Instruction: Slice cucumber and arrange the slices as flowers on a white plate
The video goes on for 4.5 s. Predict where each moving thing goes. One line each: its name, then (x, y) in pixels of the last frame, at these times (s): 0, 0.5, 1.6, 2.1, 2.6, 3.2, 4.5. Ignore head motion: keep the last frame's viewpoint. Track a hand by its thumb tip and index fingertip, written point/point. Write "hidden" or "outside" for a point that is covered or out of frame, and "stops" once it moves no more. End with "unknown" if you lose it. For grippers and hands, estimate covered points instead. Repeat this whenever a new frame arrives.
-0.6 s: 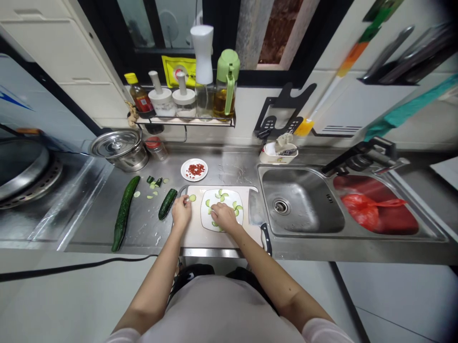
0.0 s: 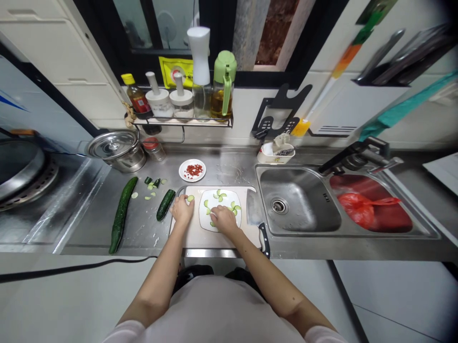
thin cucumber slice: (190, 198) (191, 198) (210, 194) (210, 195) (209, 198) (207, 204) (208, 204)
left hand: (192, 200)/(188, 197) (192, 199)/(190, 196) (210, 194)/(208, 187) (211, 194)/(208, 186) (206, 197)/(203, 194) (202, 204)/(201, 203) (201, 206)/(201, 204)
right hand: (213, 214)/(213, 214) (211, 213)/(212, 213) (214, 196)/(214, 197) (213, 196)/(215, 199) (211, 196)/(217, 198) (210, 202)/(209, 204) (211, 202)/(212, 203)

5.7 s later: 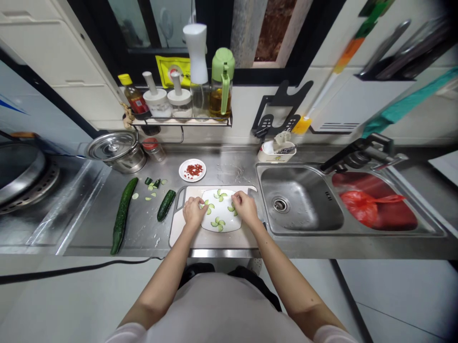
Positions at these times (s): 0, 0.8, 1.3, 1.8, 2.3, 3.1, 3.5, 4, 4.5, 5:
left hand: (206, 205)/(203, 205) (229, 208)/(226, 207) (233, 207)/(231, 209) (233, 207)/(231, 209) (232, 207)/(231, 209) (232, 207)/(231, 208) (233, 206)/(231, 208) (233, 207)/(232, 208) (209, 194)/(207, 194) (190, 214)/(188, 211)
right hand: (234, 196)/(234, 199) (237, 205)/(241, 207) (237, 206)/(240, 207) (236, 206)/(239, 208) (241, 207)/(241, 206) (240, 208)/(242, 207) (238, 208)/(241, 207) (242, 206)/(243, 207) (250, 200)/(249, 202) (252, 198)/(252, 198)

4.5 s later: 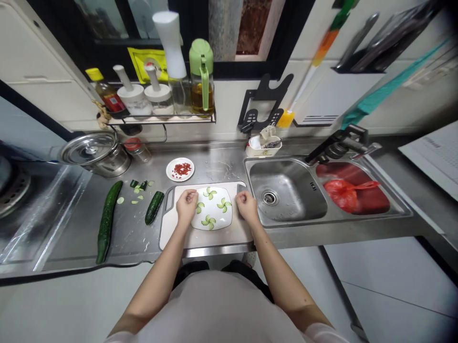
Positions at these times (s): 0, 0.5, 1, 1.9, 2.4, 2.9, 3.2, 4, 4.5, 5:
small red chili piece: hidden hidden hidden (187, 170) (196, 177) (210, 192) stops
left hand: (197, 193)/(196, 192) (178, 214)/(176, 212) (184, 217)/(183, 217) (171, 219)/(170, 218) (174, 216)/(173, 214) (197, 194)/(197, 192) (203, 192)/(203, 192) (208, 192)/(207, 192) (207, 191)/(207, 191) (190, 196)/(189, 195)
right hand: (238, 196)/(238, 197) (239, 194)/(240, 193) (201, 173)/(200, 174) (190, 171)/(189, 171) (199, 175)/(198, 177) (213, 191)/(213, 193) (213, 191)/(213, 193) (213, 191)/(213, 192) (214, 190)/(214, 191) (230, 194)/(230, 196)

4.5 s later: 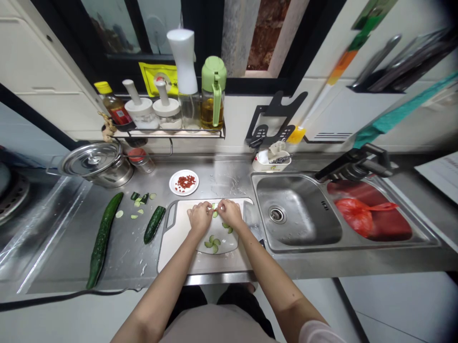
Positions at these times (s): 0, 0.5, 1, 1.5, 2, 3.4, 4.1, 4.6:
small red chili piece: hidden hidden hidden hidden (182, 185) (226, 240) (230, 223) (230, 224)
left hand: (211, 208)/(211, 207) (193, 214)/(192, 212) (174, 198)/(174, 196) (181, 189)/(182, 190) (183, 187)/(184, 190) (222, 238)/(223, 242) (223, 222)/(225, 223) (226, 222)/(227, 222)
right hand: (219, 208)/(219, 209) (237, 214)/(236, 217) (239, 226)/(239, 228) (238, 226)/(238, 227) (240, 227)/(240, 229) (229, 241)/(228, 245) (233, 224)/(233, 225) (232, 224)/(232, 225)

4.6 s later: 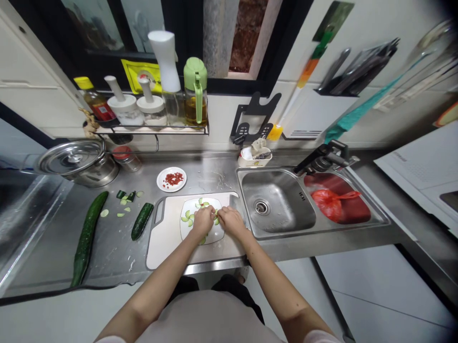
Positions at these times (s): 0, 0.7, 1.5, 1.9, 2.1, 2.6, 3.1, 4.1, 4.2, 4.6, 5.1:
small red chili piece: hidden hidden hidden hidden hidden hidden hidden (170, 183) (175, 187) (189, 208) (195, 221)
left hand: (213, 214)/(215, 214) (213, 214)/(214, 214) (211, 214)/(214, 215) (198, 214)/(199, 212) (185, 218)/(184, 217) (169, 212)/(169, 211) (162, 186)/(162, 184) (171, 181)/(170, 182) (177, 186)/(175, 187) (190, 209)/(186, 206) (197, 222)/(194, 217)
right hand: (219, 215)/(219, 216) (218, 215)/(218, 215) (221, 214)/(221, 216) (231, 209)/(228, 209) (234, 212)/(232, 212) (231, 217)/(229, 216) (223, 217)/(224, 217) (223, 218)/(222, 219) (221, 217)/(220, 218) (206, 213)/(203, 214) (199, 222)/(198, 221)

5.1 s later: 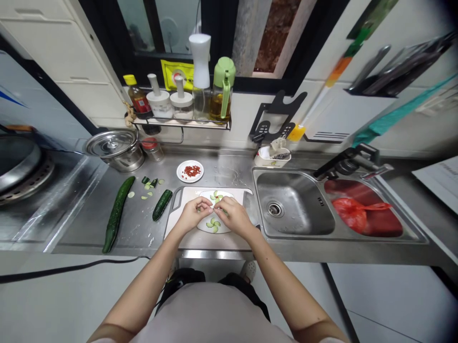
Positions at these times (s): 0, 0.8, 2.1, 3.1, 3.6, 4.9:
small red chili piece: (213, 209) (214, 222) stops
left hand: (214, 209)/(211, 206) (208, 221)/(210, 220) (212, 221)/(212, 221) (203, 210)/(203, 209) (184, 180)/(183, 179) (191, 174)/(191, 175)
right hand: (216, 210)/(214, 210) (218, 222)/(218, 224) (218, 221)/(218, 226) (230, 211)/(229, 214) (232, 212)/(232, 216) (234, 211)/(233, 214)

